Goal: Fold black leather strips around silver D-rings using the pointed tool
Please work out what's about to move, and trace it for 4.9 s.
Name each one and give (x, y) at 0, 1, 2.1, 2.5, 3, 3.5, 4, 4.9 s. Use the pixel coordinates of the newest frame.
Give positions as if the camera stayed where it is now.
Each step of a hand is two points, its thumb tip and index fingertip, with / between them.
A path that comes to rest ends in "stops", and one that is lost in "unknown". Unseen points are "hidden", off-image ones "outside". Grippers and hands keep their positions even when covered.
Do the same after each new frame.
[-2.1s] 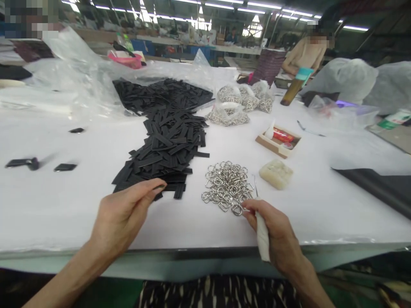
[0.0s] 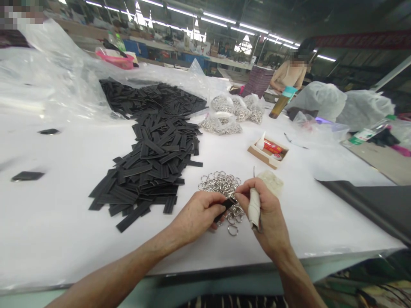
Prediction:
black leather strip: (224, 209) (220, 200) (219, 193) (223, 191) (223, 192) (223, 193) (220, 193) (219, 193)
silver D-ring: (233, 199) (222, 197) (220, 201) hidden hidden hidden hidden hidden
pointed tool with white wrapped handle: (254, 205) (256, 221) (244, 225) (247, 207) (249, 206) (247, 205) (244, 204) (240, 204)
left hand: (225, 209)/(232, 214) (225, 204)/(229, 194) (224, 194)/(220, 196) (231, 198)/(229, 200) (227, 198)/(231, 197) (225, 199)/(231, 199) (228, 199)/(230, 200) (227, 199)/(227, 202)
right hand: (239, 194)/(239, 196) (239, 201)/(238, 199) (228, 204)/(229, 203) (229, 197)/(234, 196) (230, 193)/(236, 192) (230, 194)/(235, 194) (227, 195)/(232, 195) (226, 194)/(230, 195)

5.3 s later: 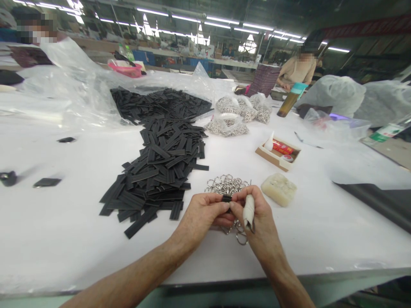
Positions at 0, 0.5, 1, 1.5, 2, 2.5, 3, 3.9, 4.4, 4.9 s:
black leather strip: (227, 199) (226, 200) (227, 199) (227, 200) (226, 202) (226, 204) (231, 203) (233, 205) (236, 208) (237, 210)
pointed tool with white wrapped handle: (249, 210) (249, 210) (248, 209) (248, 209) (268, 212) (344, 225) (353, 207) (341, 201) (309, 200) (291, 197)
left hand: (235, 206)/(236, 208) (232, 206)/(236, 209) (234, 205)/(234, 208) (233, 205)/(230, 208) (234, 204)/(231, 208) (235, 204)/(233, 211) (237, 205)/(236, 212) (239, 207)/(240, 212) (241, 212)/(243, 217) (242, 217)/(245, 220)
right hand: (233, 200)/(238, 200) (233, 199)/(239, 200) (234, 199)/(238, 199) (234, 200)/(238, 201) (246, 197)/(250, 201) (305, 198)/(296, 199) (314, 185)/(317, 200) (309, 183)/(312, 197) (276, 188)/(284, 206) (261, 190)/(271, 205)

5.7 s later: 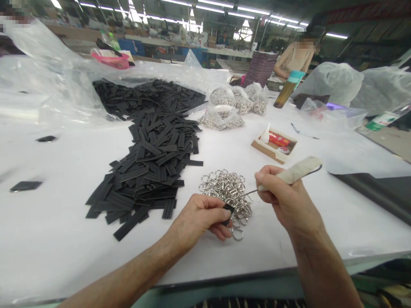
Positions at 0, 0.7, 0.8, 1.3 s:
pointed tool with white wrapped handle: (288, 176) (312, 207) (314, 208) (320, 216)
left hand: (234, 214)/(233, 223) (230, 211)/(230, 219) (230, 211)/(229, 218) (231, 206)/(230, 210)
right hand: (251, 174)/(265, 191) (270, 190)/(273, 202) (270, 191)/(273, 203) (273, 194)/(274, 204)

